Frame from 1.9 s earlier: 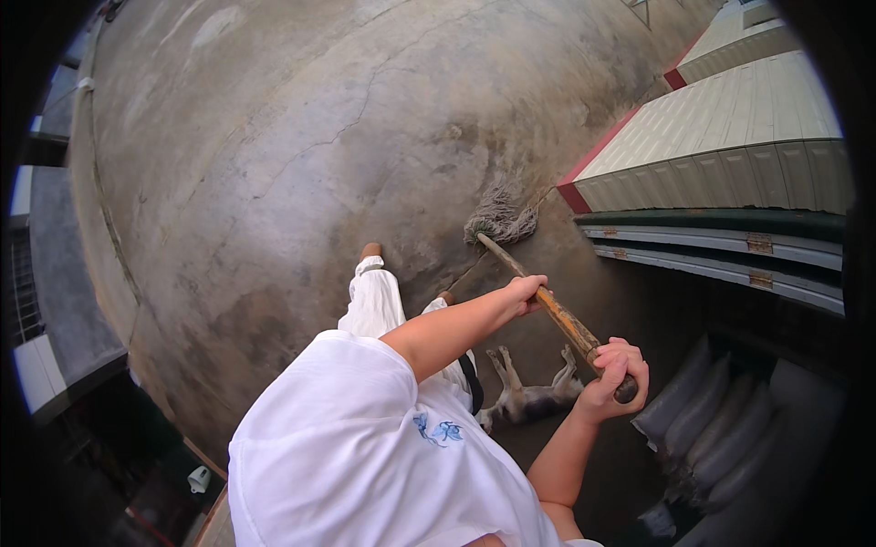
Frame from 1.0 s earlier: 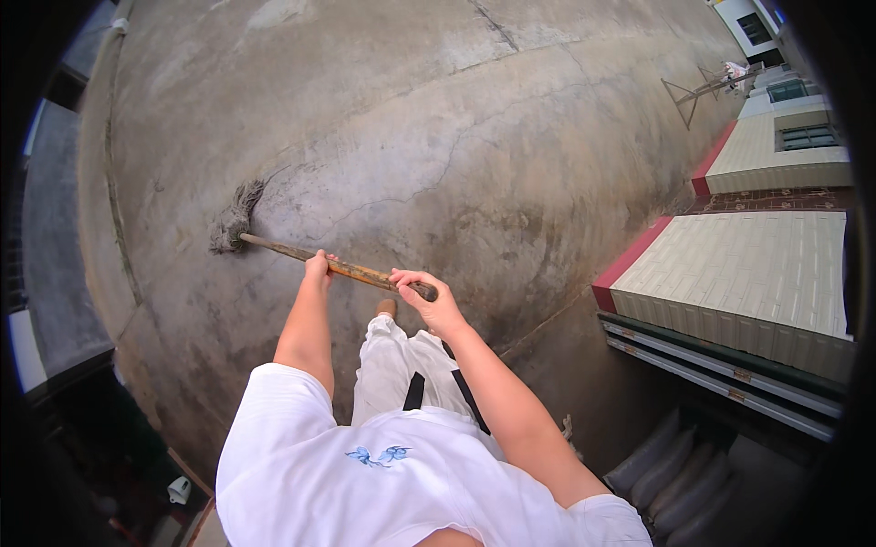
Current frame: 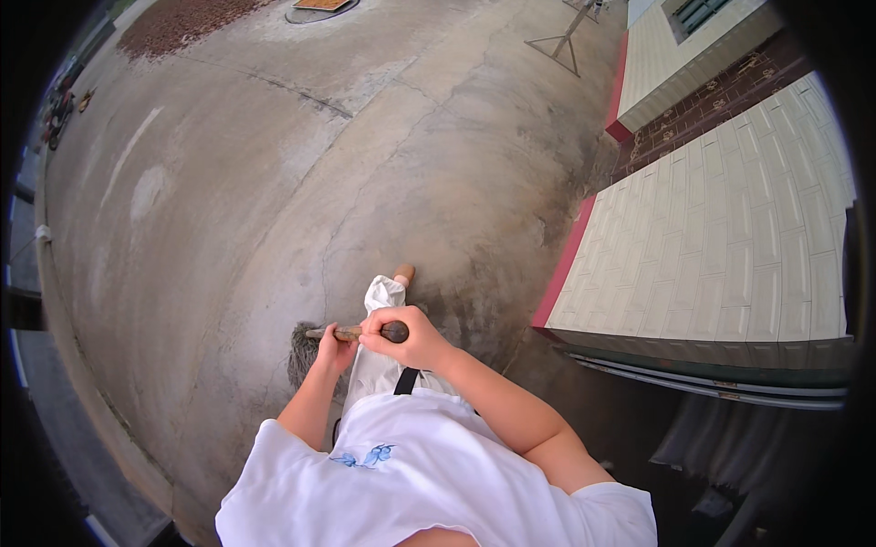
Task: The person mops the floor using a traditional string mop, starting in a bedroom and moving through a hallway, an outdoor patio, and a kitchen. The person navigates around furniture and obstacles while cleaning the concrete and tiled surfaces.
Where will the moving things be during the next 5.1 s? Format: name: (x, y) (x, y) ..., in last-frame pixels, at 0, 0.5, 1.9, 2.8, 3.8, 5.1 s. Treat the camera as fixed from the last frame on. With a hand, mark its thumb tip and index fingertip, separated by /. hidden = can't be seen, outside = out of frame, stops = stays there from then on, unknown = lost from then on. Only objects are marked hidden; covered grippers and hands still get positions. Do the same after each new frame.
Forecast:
string mop with wooden handle: (320, 334) (464, 154) (490, 149) (446, 150) (522, 2) (558, 56)
left hand: (336, 321)/(345, 325) (463, 193)/(467, 203) (510, 191)/(512, 198) (426, 191)/(432, 191) (516, 24)/(518, 25) (535, 74)/(539, 74)
right hand: (370, 337)/(379, 340) (535, 184)/(540, 190) (600, 146)/(596, 151) (457, 87)/(462, 91) outside (572, 28)/(574, 31)

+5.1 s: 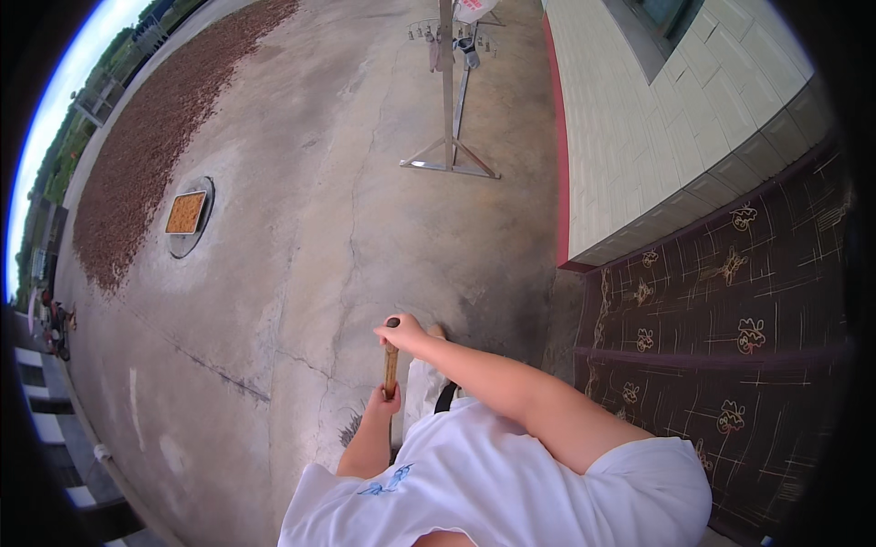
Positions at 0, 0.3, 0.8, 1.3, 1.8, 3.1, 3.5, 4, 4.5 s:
string mop with wooden handle: (390, 375) (417, 282) (533, 131) (560, 109) (555, 59) outside outside outside outside
left hand: (384, 382)/(389, 380) (407, 297)/(413, 296) (534, 155)/(536, 158) (562, 140)/(561, 143) (564, 84)/(562, 86) outside/(550, 0) outside outside outside
right hand: (377, 330)/(383, 337) (424, 221)/(428, 229) (553, 84)/(558, 92) (572, 130)/(576, 122) (555, 70)/(558, 71) outside outside outside outside

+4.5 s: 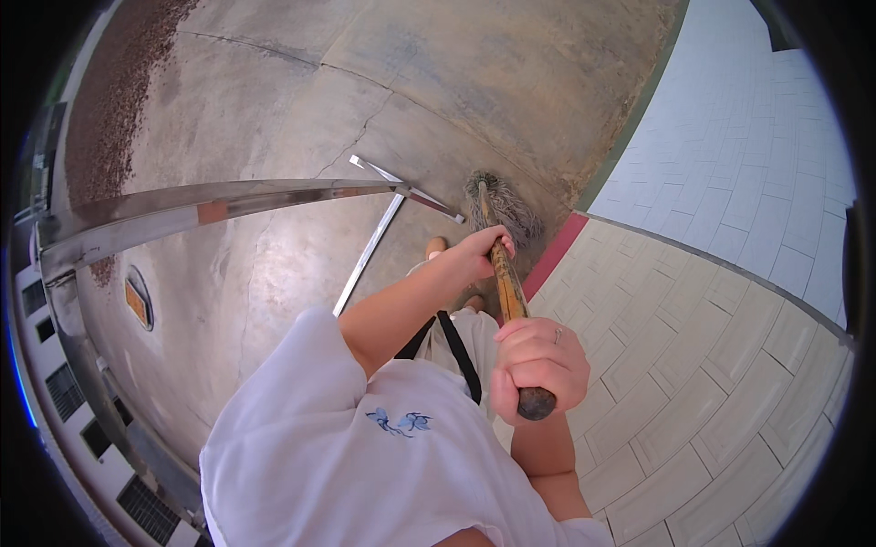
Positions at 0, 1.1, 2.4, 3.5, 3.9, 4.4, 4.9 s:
string mop with wooden handle: (500, 257) (312, 57) (205, 210) (172, 350) (179, 409) (177, 421) (167, 412)
left hand: (511, 232)/(503, 235) (355, 66)/(358, 68) (235, 196)/(238, 192) (191, 334)/(190, 332) (196, 391)/(195, 388) (185, 401)/(185, 400) (182, 391)/(179, 390)
right hand: (500, 363)/(518, 376) (370, 8)/(365, 5) (142, 159)/(141, 163) (129, 357)/(126, 354) (139, 404)/(141, 413) (148, 415)/(148, 418) (129, 414)/(129, 417)

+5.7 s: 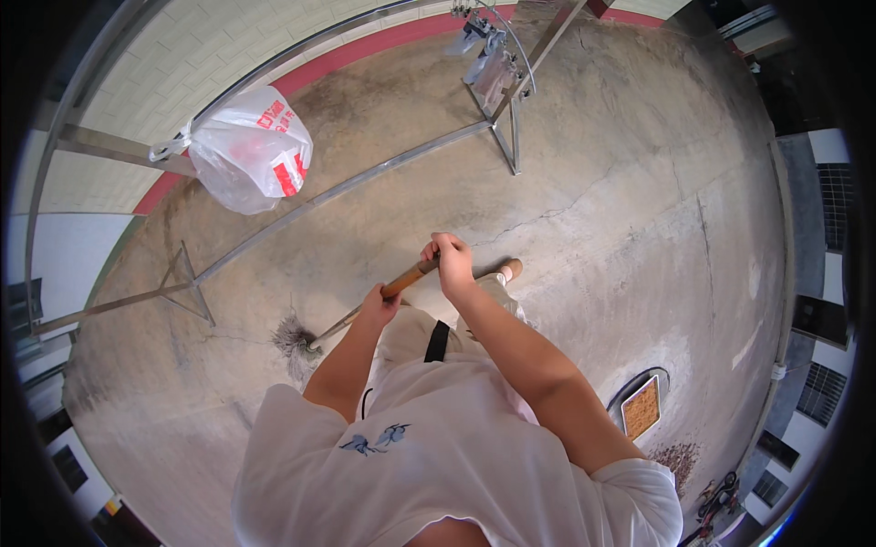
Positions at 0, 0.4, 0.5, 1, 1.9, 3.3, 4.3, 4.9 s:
string mop with wooden handle: (356, 312) (571, 227) (620, 212) (721, 150) (737, 159) (775, 127) (788, 124) (784, 124)
left hand: (384, 283)/(390, 285) (576, 219)/(588, 229) (623, 209)/(633, 220) (700, 161)/(701, 165) (708, 162)/(710, 162) (759, 130)/(758, 130) (776, 124)/(776, 125) (773, 123)/(773, 123)
right hand: (437, 238)/(439, 249) (676, 188)/(676, 200) (719, 186)/(718, 199) (762, 173)/(761, 180) (770, 160)/(771, 163) (792, 136)/(793, 140) (800, 126)/(801, 129) (796, 131)/(797, 132)

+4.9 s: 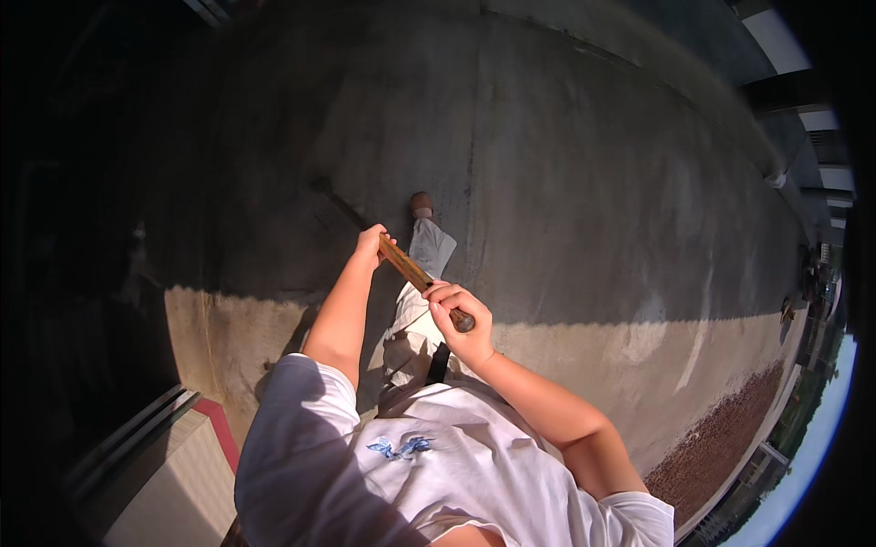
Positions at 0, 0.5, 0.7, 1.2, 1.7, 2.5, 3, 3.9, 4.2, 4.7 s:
string mop with wooden handle: (386, 248) (379, 82) (397, 47) outside outside outside outside (743, 39) (755, 56) (754, 70)
left hand: (382, 227)/(382, 232) (370, 108)/(371, 113) (416, 87)/(416, 90) outside outside outside outside (732, 51)/(732, 50) (740, 60)/(741, 61) (737, 67)/(737, 68)
right hand: (431, 304)/(441, 312) (438, 32)/(439, 40) outside outside outside outside outside (763, 39)/(762, 40) (774, 56)/(773, 57) (771, 72)/(771, 73)

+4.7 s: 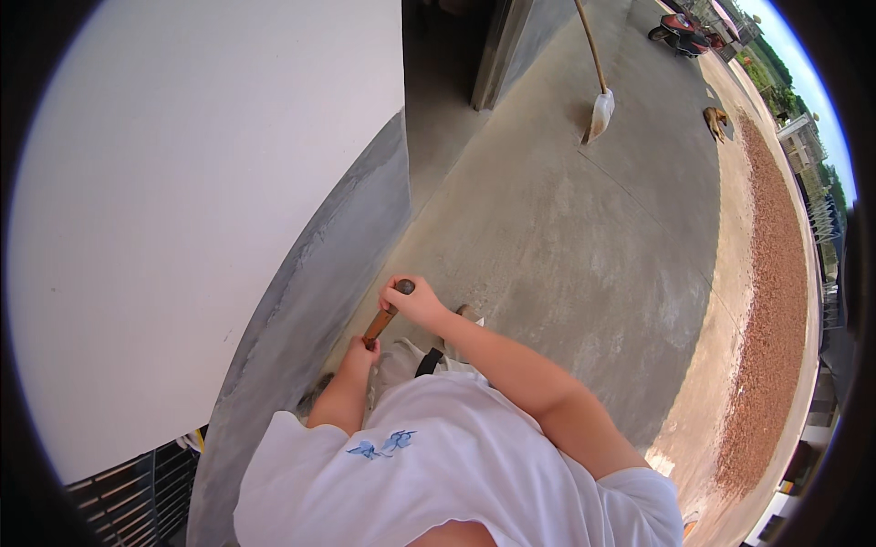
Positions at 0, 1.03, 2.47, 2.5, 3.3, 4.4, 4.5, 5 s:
string mop with wooden handle: (374, 332) (531, 31) outside outside outside outside outside outside
left hand: (361, 335)/(365, 334) (511, 52)/(514, 55) outside outside outside outside outside outside
right hand: (385, 293)/(389, 301) outside outside outside outside outside outside outside

